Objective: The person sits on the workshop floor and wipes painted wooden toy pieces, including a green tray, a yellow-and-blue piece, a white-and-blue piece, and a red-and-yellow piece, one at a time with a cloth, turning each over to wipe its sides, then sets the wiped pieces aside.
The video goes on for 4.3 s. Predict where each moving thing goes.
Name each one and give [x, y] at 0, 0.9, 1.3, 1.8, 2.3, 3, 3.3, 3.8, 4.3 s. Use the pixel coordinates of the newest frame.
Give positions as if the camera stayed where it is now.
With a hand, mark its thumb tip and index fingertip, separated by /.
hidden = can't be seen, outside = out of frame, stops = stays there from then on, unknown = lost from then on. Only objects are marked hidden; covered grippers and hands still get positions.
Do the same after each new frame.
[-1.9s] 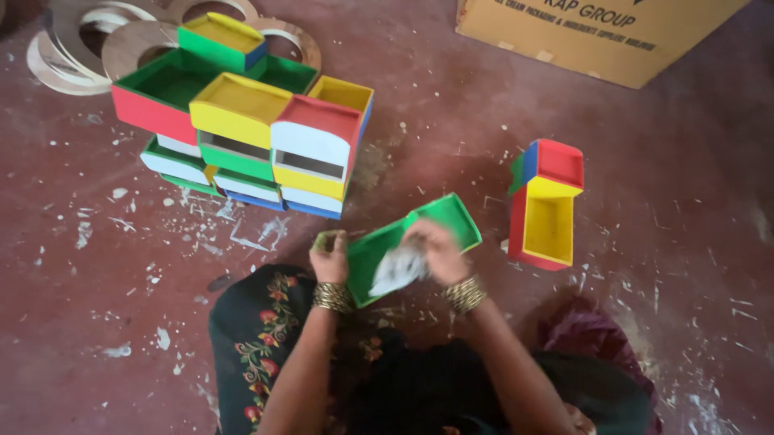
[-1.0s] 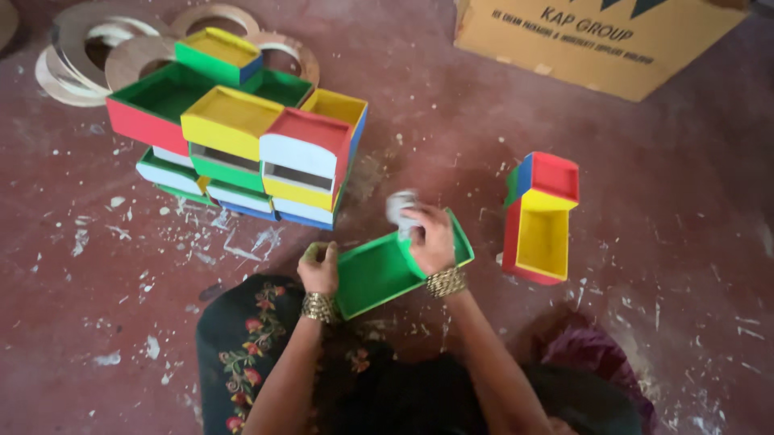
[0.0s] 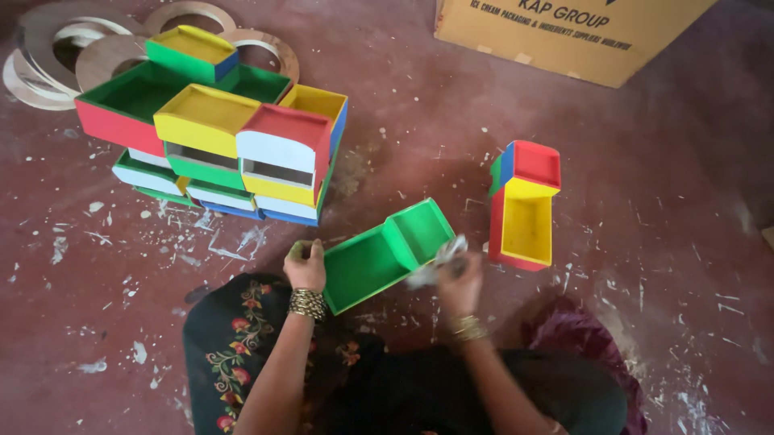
green, yellow and blue wooden toy truck: [385, 256] [383, 253] [382, 248] [379, 244] [361, 250] [368, 256] [363, 257] stops
grey-white wiping cloth: [439, 262] [378, 307] [373, 313] [435, 294] [411, 230] [404, 278] [419, 289] [412, 283] [413, 278]
left hand: [318, 236]/[316, 242] [359, 258]/[337, 238] [383, 283]/[349, 221] [375, 266]/[355, 226] [361, 264]/[348, 237] [363, 268]/[355, 243] [358, 267]/[349, 244] [358, 275]/[350, 246] [360, 276]/[351, 247]
right hand: [446, 260]/[456, 253] [375, 296]/[379, 279] [378, 317]/[366, 308] [442, 275]/[436, 270] [414, 259]/[413, 237] [401, 303]/[402, 284] [427, 259]/[441, 259] [409, 251]/[420, 228] [408, 252]/[420, 226]

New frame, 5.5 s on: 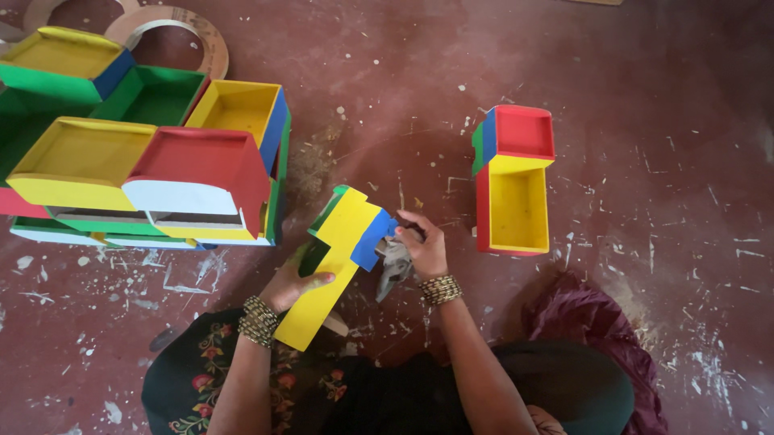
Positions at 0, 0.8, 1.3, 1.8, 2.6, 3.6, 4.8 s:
green, yellow and blue wooden toy truck: [339, 260] [331, 260] [351, 250] [354, 240] [362, 215] [353, 217] [360, 230]
grey-white wiping cloth: [393, 263] [390, 269] [422, 273] [424, 269] [412, 265] [418, 276] [392, 222]
left hand: [331, 277]/[314, 244] [325, 276]/[306, 245] [340, 298]/[327, 235] [341, 293]/[330, 233] [397, 272]/[298, 208] [374, 281]/[285, 204] [381, 267]/[314, 196]
right hand: [400, 233]/[400, 217] [390, 235]/[392, 225] [414, 242]/[405, 221] [412, 249]/[403, 214] [411, 229]/[410, 212] [402, 248]/[403, 227] [395, 244]/[389, 224]

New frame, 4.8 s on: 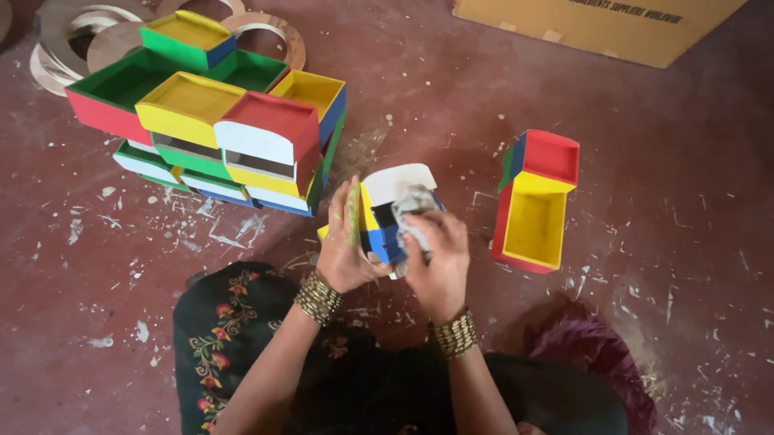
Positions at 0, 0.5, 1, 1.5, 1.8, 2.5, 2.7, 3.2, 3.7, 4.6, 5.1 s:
green, yellow and blue wooden toy truck: [385, 220] [380, 202] [377, 196] [380, 193] [381, 192] [384, 194] [386, 187] [389, 193] [393, 213] [378, 242] [377, 239]
grey-white wiping cloth: [415, 214] [416, 268] [400, 278] [394, 277] [399, 275] [428, 197] [408, 249] [423, 271] [432, 273] [400, 198] [403, 221]
left hand: [396, 260]/[351, 180] [377, 236]/[330, 174] [344, 226]/[328, 176] [345, 214]/[334, 176] [345, 217]/[335, 174] [349, 219]/[342, 177] [348, 211]/[340, 171] [358, 219]/[345, 176] [368, 204]/[334, 169] [366, 217]/[354, 193] [358, 209]/[354, 198]
right hand: [413, 235]/[411, 214] [419, 235]/[415, 224] [395, 241]/[397, 227] [395, 237]/[397, 224] [403, 235]/[405, 224] [434, 217]/[434, 205] [435, 222]/[424, 219] [415, 222]/[426, 198] [426, 225]/[434, 201] [391, 236]/[386, 210] [399, 239]/[408, 225]

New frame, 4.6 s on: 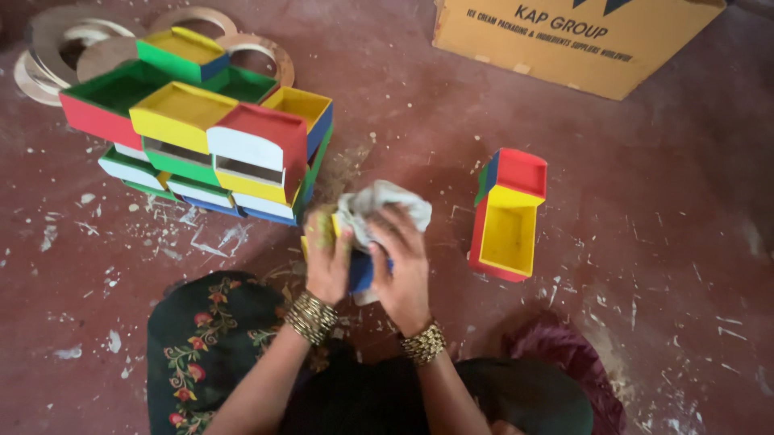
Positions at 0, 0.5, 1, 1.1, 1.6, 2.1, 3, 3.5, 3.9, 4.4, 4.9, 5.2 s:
green, yellow and blue wooden toy truck: [360, 251] [360, 248] [369, 241] [371, 243] [365, 242] [352, 256] [331, 265] [345, 265] [328, 264] [337, 267] [330, 261] [333, 258]
grey-white wiping cloth: [382, 208] [385, 230] [407, 228] [405, 239] [392, 238] [402, 248] [371, 255] [415, 245] [372, 254] [388, 256] [381, 244] [391, 247]
left hand: [349, 227]/[338, 204] [342, 219]/[338, 208] [344, 212]/[338, 202] [346, 213]/[340, 203] [344, 213]/[340, 200] [321, 224]/[320, 202] [361, 273]/[295, 217] [352, 263]/[318, 228] [349, 238]/[304, 219] [361, 243]/[317, 218] [330, 229]/[288, 214] [335, 228]/[287, 209]
right hand: [373, 244]/[369, 219] [381, 247]/[390, 233] [413, 252]/[409, 231] [424, 252]/[414, 233] [371, 268]/[367, 250] [415, 241]/[409, 232] [364, 262]/[364, 246] [429, 242]/[426, 227] [368, 264]/[367, 245] [391, 257]/[392, 242] [382, 260]/[384, 249] [400, 249]/[401, 238]

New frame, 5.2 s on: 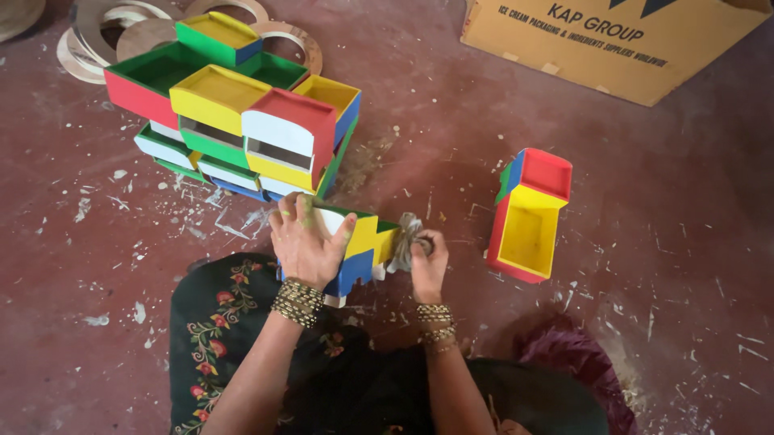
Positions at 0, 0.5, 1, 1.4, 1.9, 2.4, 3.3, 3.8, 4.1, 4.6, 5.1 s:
green, yellow and blue wooden toy truck: [351, 248] [349, 246] [353, 249] [341, 250] [331, 253] [335, 257] [337, 256] [343, 254] [338, 254] [349, 259] [341, 261]
grey-white wiping cloth: [406, 242] [400, 234] [415, 246] [381, 214] [365, 228] [410, 235] [377, 236] [375, 305] [379, 278] [403, 224] [389, 255]
left hand: [354, 218]/[309, 197] [358, 209]/[314, 192] [363, 217]/[323, 194] [394, 242]/[368, 185] [374, 229]/[356, 198] [342, 243]/[337, 203] [363, 229]/[364, 188] [359, 234]/[354, 189] [384, 239]/[377, 187] [391, 251]/[374, 182] [384, 259]/[370, 205]
right hand: [415, 245]/[416, 234] [401, 248]/[408, 230] [419, 246]/[423, 235] [386, 242]/[383, 225] [382, 245]/[377, 245] [428, 232]/[414, 227] [381, 258]/[374, 234] [376, 284]/[362, 271] [390, 263]/[384, 237] [398, 242]/[391, 221] [378, 255]/[378, 240]

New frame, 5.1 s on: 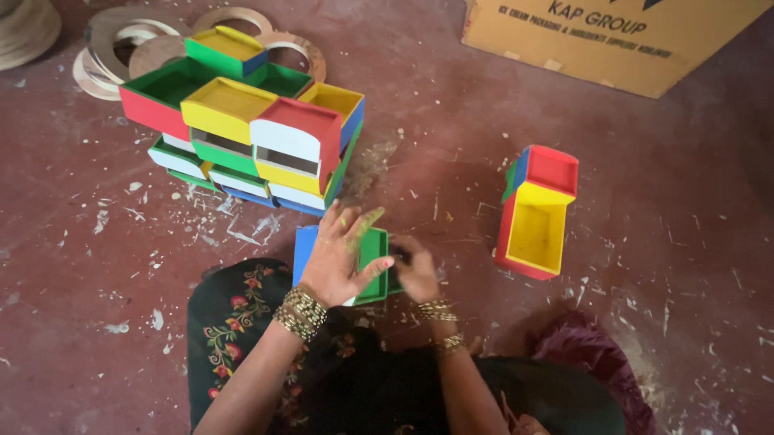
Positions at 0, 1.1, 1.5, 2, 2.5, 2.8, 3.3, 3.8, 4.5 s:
green, yellow and blue wooden toy truck: [351, 263] [368, 247] [358, 250] [352, 250] [357, 256] [353, 273] [366, 289] [369, 286] [378, 280]
grey-white wiping cloth: [398, 256] [391, 265] [388, 269] [378, 261] [391, 263] [418, 261] [428, 273] [411, 259] [419, 263]
left hand: [393, 260]/[378, 207] [388, 238]/[400, 211] [362, 237]/[373, 218] [351, 236]/[361, 217] [360, 244]/[372, 221] [347, 264]/[362, 245] [380, 351]/[400, 336] [391, 337]/[413, 322] [385, 322]/[375, 243]
right hand: [388, 257]/[387, 242] [377, 272]/[374, 253] [374, 281]/[369, 261] [367, 261]/[370, 235] [386, 264]/[383, 254] [438, 238]/[430, 226] [422, 265]/[428, 256] [407, 258]/[412, 242] [417, 248]/[418, 242]

